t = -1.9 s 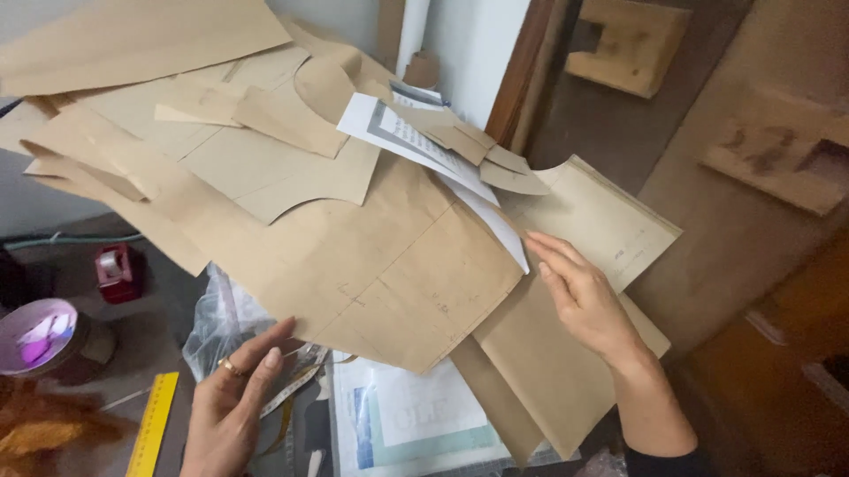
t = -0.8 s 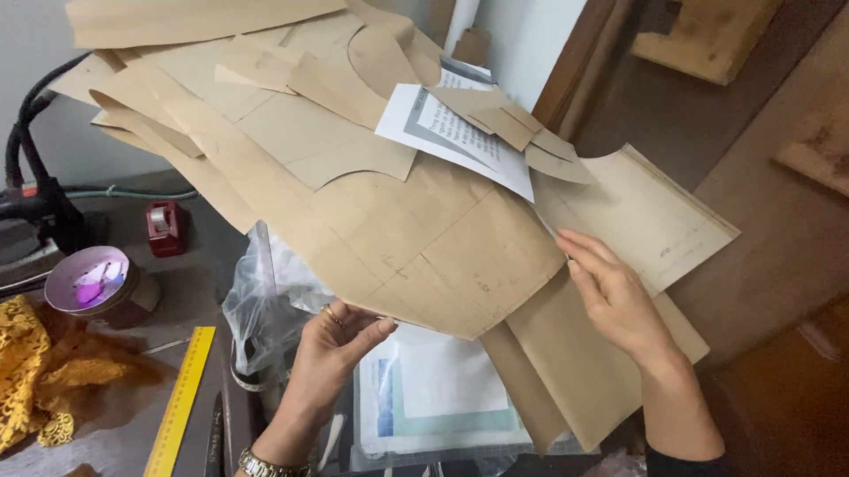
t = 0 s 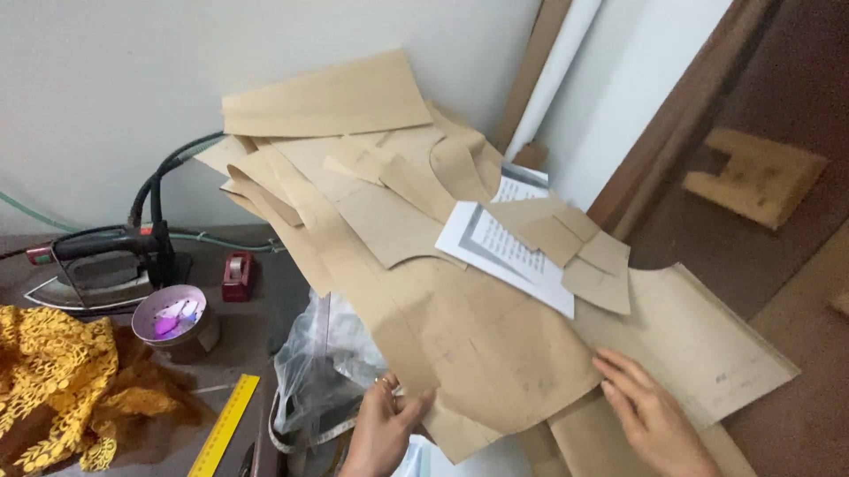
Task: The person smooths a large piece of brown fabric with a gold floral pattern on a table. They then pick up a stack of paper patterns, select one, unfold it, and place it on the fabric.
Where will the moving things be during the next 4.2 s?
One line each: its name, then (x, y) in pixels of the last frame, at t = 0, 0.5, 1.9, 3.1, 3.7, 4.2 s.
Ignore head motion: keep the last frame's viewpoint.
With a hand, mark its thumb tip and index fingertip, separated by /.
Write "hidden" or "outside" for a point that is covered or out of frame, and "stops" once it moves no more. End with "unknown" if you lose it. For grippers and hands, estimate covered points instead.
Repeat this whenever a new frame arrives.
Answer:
long brown paper pattern with pencil lines: hidden hidden hidden (356, 321) (59, 470) outside
stack of brown paper pattern pieces: (418, 245) (415, 232) (417, 185) (418, 206) (424, 223) (333, 294)
left hand: (431, 388)/(430, 373) (432, 374)/(435, 364) (399, 266)/(403, 241) (267, 318)/(277, 286) outside outside
right hand: (607, 386)/(592, 361) (509, 415)/(509, 350) (584, 260)/(582, 278) (551, 350)/(514, 289) (537, 369)/(514, 298) outside

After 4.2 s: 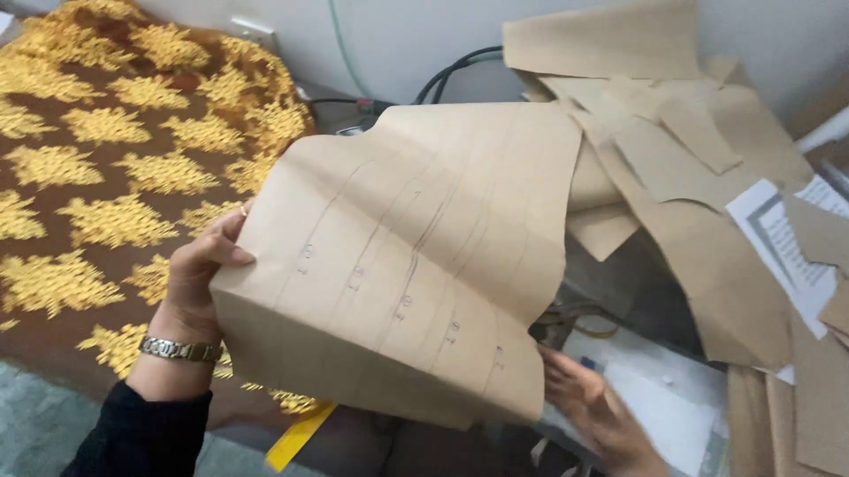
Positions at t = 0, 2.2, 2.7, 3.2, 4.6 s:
long brown paper pattern with pencil lines: (405, 265) (31, 143) (41, 198) outside outside
left hand: (242, 257)/(285, 211) outside outside outside outside

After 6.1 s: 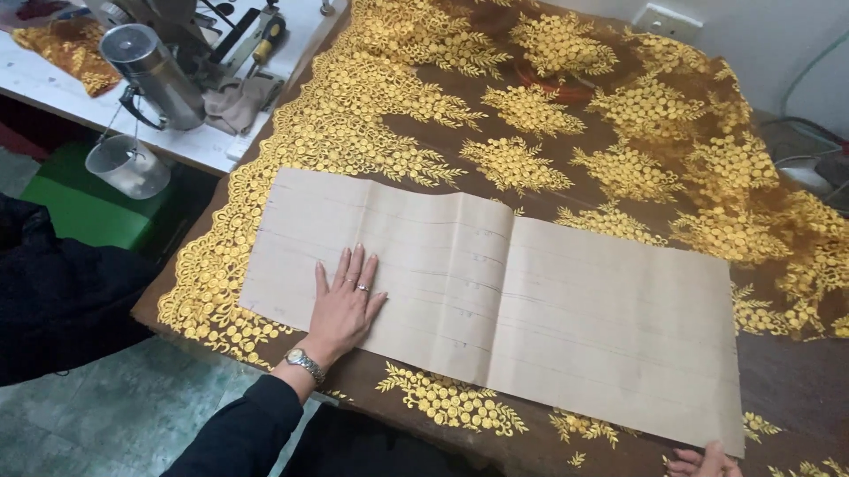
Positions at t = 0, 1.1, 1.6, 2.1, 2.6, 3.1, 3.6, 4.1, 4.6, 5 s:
long brown paper pattern with pencil lines: (494, 302) (486, 295) (478, 295) (480, 294) (476, 294) (488, 297) (488, 298) (489, 298) (486, 296) (467, 295)

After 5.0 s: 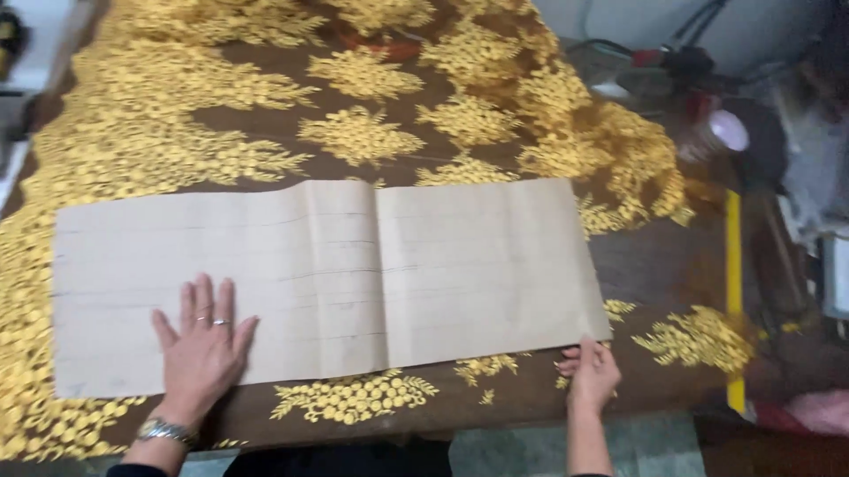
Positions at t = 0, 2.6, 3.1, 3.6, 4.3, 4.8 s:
long brown paper pattern with pencil lines: (345, 282) (378, 277) stops
left hand: (255, 317)/(227, 276) (56, 338)/(30, 338) (63, 344)/(38, 344) (63, 349)/(37, 344) (62, 347)/(43, 341) (47, 339)/(47, 344)

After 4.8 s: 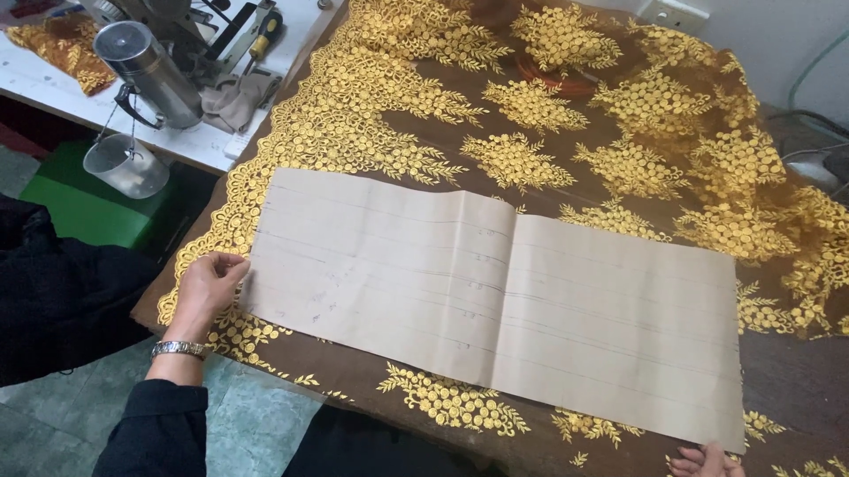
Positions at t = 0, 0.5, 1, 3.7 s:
long brown paper pattern with pencil lines: (494, 298) (491, 294) (475, 294) (492, 287)
left hand: (248, 263)/(245, 266) (253, 266)/(249, 268) (254, 270)/(254, 256) (441, 232)/(447, 212)
right hand: (716, 441)/(696, 451) (747, 432)/(725, 435) (457, 207)/(460, 164) (655, 408)/(663, 428)

